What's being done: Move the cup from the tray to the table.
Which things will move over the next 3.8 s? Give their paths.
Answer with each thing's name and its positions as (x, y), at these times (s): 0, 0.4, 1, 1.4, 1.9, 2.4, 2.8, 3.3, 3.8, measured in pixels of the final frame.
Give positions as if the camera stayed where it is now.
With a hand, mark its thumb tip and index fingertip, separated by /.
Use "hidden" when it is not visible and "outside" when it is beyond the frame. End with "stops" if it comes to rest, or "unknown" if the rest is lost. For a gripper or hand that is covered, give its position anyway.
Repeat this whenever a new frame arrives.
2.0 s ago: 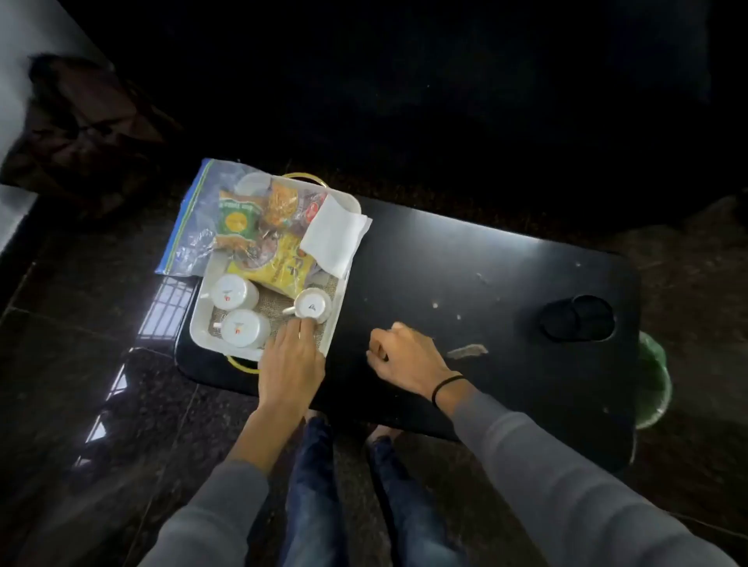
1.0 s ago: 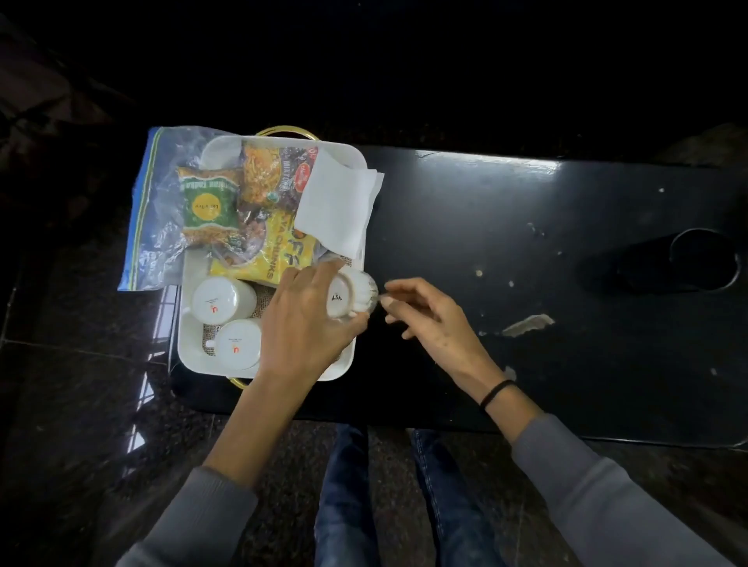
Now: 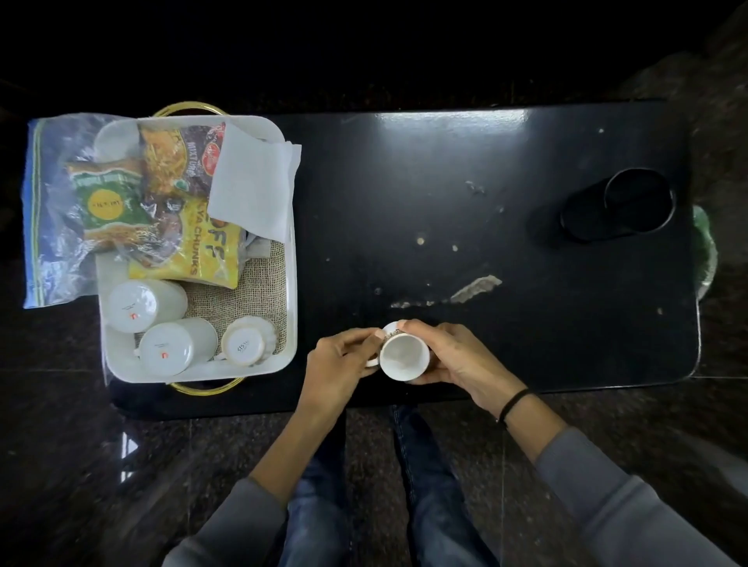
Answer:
small patterned white teacup: (248, 341) (248, 341) (248, 341) (267, 338) (284, 294) (445, 278) (487, 338) (481, 345) (474, 341)
left hand: (381, 334)/(383, 331) (379, 328)/(384, 326) (317, 317)/(313, 300) (272, 362)/(263, 312) (306, 307)/(281, 263) (419, 291)/(405, 251) (427, 383)/(416, 310) (416, 373)/(423, 314) (414, 354)/(413, 301)
right hand: (398, 325)/(405, 341) (398, 320)/(404, 337) (355, 289)/(366, 305) (282, 323)/(284, 324) (295, 270)/(294, 265) (441, 283)/(452, 252) (477, 366)/(492, 314) (483, 375)/(491, 330) (439, 345)/(449, 302)

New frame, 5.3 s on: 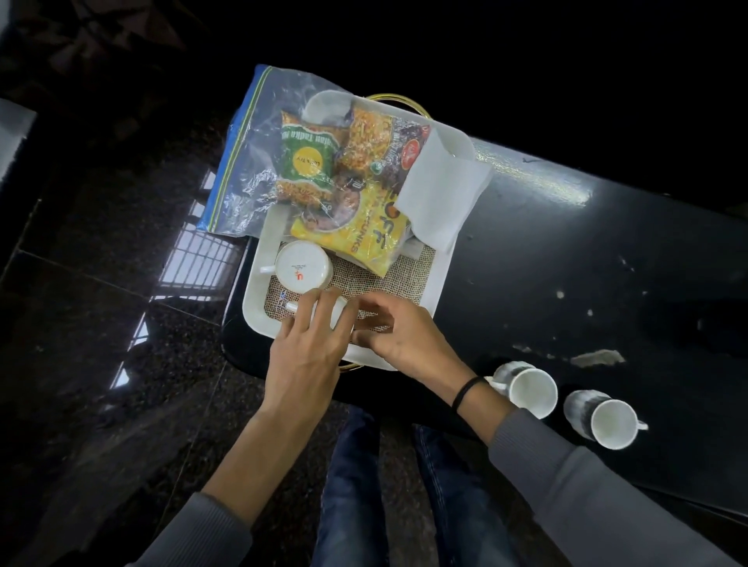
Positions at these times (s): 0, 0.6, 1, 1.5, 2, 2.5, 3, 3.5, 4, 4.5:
plain white mug: (327, 311) (375, 301) (470, 299) (555, 324) (561, 331) (547, 330) (541, 325) stops
plain white mug: (303, 268) (303, 268) (303, 268) (303, 268) (303, 268) (303, 268) (303, 268) (305, 270) (331, 250) (496, 239)
left hand: (311, 345)/(338, 306) (399, 318)/(378, 270) (459, 255)/(465, 274) (554, 356)/(532, 290) (558, 334)/(570, 323) (538, 324)/(516, 307) (355, 267)/(366, 255) (267, 290)/(275, 262) (300, 252)/(309, 235) (448, 244)/(463, 254)
right hand: (354, 334)/(349, 303) (403, 300)/(402, 283) (494, 294)/(480, 282) (577, 298)/(549, 301) (570, 290)/(548, 317) (551, 285)/(563, 304) (368, 270)/(374, 273) (313, 297)/(316, 244) (345, 252)/(350, 216) (523, 239)/(517, 206)

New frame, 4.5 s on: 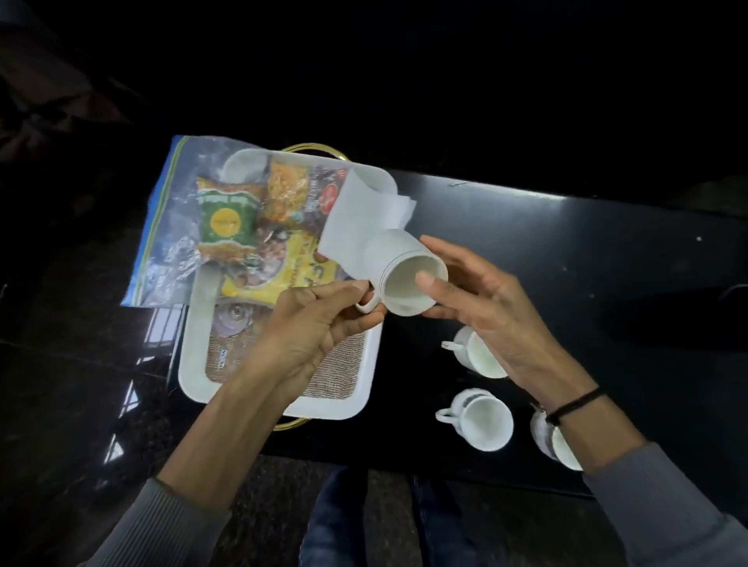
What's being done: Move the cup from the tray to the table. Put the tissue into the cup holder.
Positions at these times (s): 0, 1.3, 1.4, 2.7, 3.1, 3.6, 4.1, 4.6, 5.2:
plain white mug: (479, 352) (479, 352) (479, 352) (502, 349) (481, 351) stops
plain white mug: (406, 276) (613, 339) (613, 340) (575, 372) stops
white folded tissue: (360, 216) (360, 216) (360, 216) (360, 216) (360, 216) (360, 216) (370, 213) (361, 230) (515, 272)
left hand: (363, 286)/(376, 295) (656, 375)/(618, 325) (656, 377)/(616, 327) (541, 369)/(532, 323) (509, 334)/(502, 287) (343, 249)/(320, 217) (349, 234)/(336, 232) (351, 219)/(350, 224) (468, 270)/(465, 256)
right hand: (424, 275)/(421, 240) (662, 361)/(642, 369) (657, 362)/(641, 372) (613, 365)/(612, 363) (542, 317)/(544, 315) (363, 253)/(363, 237) (358, 248)/(361, 221) (367, 248)/(401, 185) (524, 278)/(508, 264)

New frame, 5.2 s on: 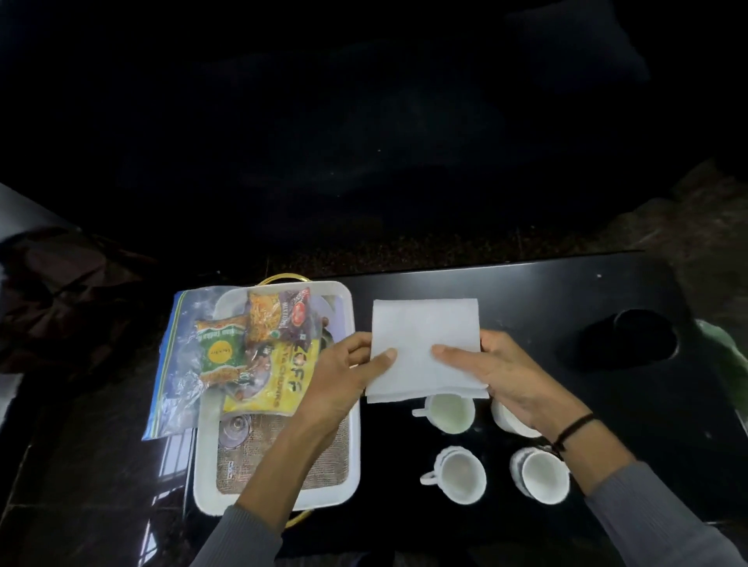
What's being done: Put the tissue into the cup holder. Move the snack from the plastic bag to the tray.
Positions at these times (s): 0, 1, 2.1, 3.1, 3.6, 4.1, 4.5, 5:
white folded tissue: (425, 348) (673, 336) (627, 327) (650, 326) stops
clear zip bag with blue seal: (229, 355) (229, 355) (229, 355) (229, 355) (240, 345) (206, 361) (197, 362) (229, 366)
yellow soya chunks packet: (273, 378) (273, 378) (273, 378) (273, 378) (273, 378) (254, 407) (261, 403) (271, 399)
green snack packet: (221, 351) (221, 351) (221, 351) (221, 351) (221, 351) (214, 344) (228, 355) (247, 370)
orange and purple snack mix packet: (278, 316) (278, 316) (278, 316) (278, 316) (278, 316) (266, 316) (266, 322) (265, 330)
left hand: (395, 353)/(393, 343) (584, 337)/(594, 340) (606, 337)/(616, 342) (232, 390)/(239, 384) (165, 366)/(169, 374) (169, 382)/(166, 386) (159, 372)/(181, 368) (192, 366)/(214, 368)
right hand: (434, 350)/(426, 341) outside/(745, 329) (698, 325)/(704, 319) (275, 390)/(286, 368) (238, 389)/(243, 378) (182, 376)/(197, 367) (152, 376)/(181, 355) (205, 372)/(215, 377)

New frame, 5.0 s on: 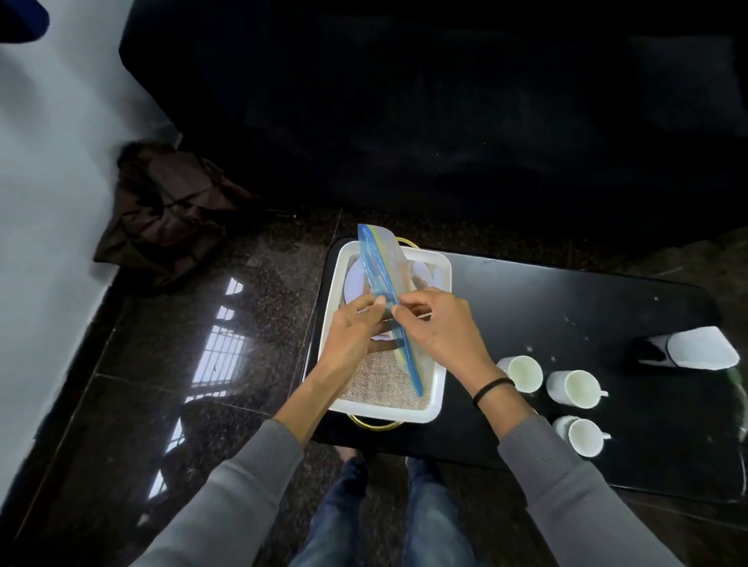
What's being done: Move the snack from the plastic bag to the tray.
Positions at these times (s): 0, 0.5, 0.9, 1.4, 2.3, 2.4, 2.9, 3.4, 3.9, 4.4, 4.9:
clear zip bag with blue seal: (393, 304) (401, 303) (382, 342) (429, 340) (402, 319) (411, 327) (424, 315) (436, 355) (384, 333) (373, 352) (387, 373)
yellow soya chunks packet: (390, 336) (406, 334) (400, 352) (405, 338) (415, 310) (415, 315) (412, 307) (431, 318) (453, 322) (491, 292) (434, 256)
green snack packet: (394, 310) (418, 326) (410, 327) (391, 314) (355, 290) (357, 291) (352, 276) (377, 303) (341, 299) (332, 317) (354, 331)
orange and purple snack mix packet: (393, 282) (396, 290) (383, 314) (375, 330) (361, 357) (360, 363) (358, 350) (363, 369) (339, 361) (324, 373) (336, 390)
left hand: (385, 298)/(398, 303) (356, 308)/(352, 306) (362, 298)/(365, 258) (379, 312)/(375, 315) (336, 290)/(367, 313) (336, 295)/(368, 316) (324, 284)/(359, 296) (341, 287)/(370, 303) (335, 313)/(332, 325) (329, 327)/(321, 327) (347, 337)/(336, 334)
right hand: (399, 304)/(398, 310) (460, 293)/(454, 301) (426, 305)/(412, 295) (388, 287)/(381, 329) (464, 241)/(425, 304) (489, 238)/(434, 301) (452, 321)/(429, 305) (416, 313)/(416, 309) (466, 317)/(460, 320) (495, 284)/(506, 291) (443, 261)/(451, 254)

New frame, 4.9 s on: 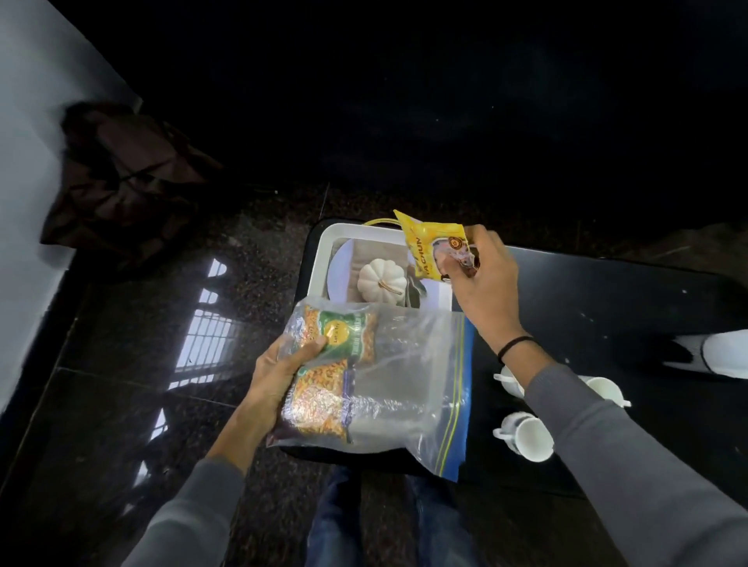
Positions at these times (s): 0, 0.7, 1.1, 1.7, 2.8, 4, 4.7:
clear zip bag with blue seal: (376, 380) (383, 378) (384, 373) (378, 357) (358, 360) (348, 375) (409, 396)
yellow soya chunks packet: (436, 247) (397, 270) stops
green snack packet: (337, 333) (347, 330) (348, 326) (337, 319) (474, 328) (384, 347) (384, 347)
orange and purple snack mix packet: (317, 401) (325, 396) (326, 391) (323, 385) (295, 387) (284, 399) (357, 409)
left hand: (327, 344)/(314, 339) (333, 339)/(321, 339) (332, 336)/(331, 331) (323, 331)/(329, 338) (281, 323)/(301, 336) (271, 340)/(290, 354) (336, 347)/(348, 359)
right hand: (445, 251)/(456, 242) (425, 270)/(427, 259) (445, 274)/(440, 268) (454, 328)/(447, 327) (473, 320)/(486, 316) (451, 352)/(449, 345) (361, 409)/(372, 428)

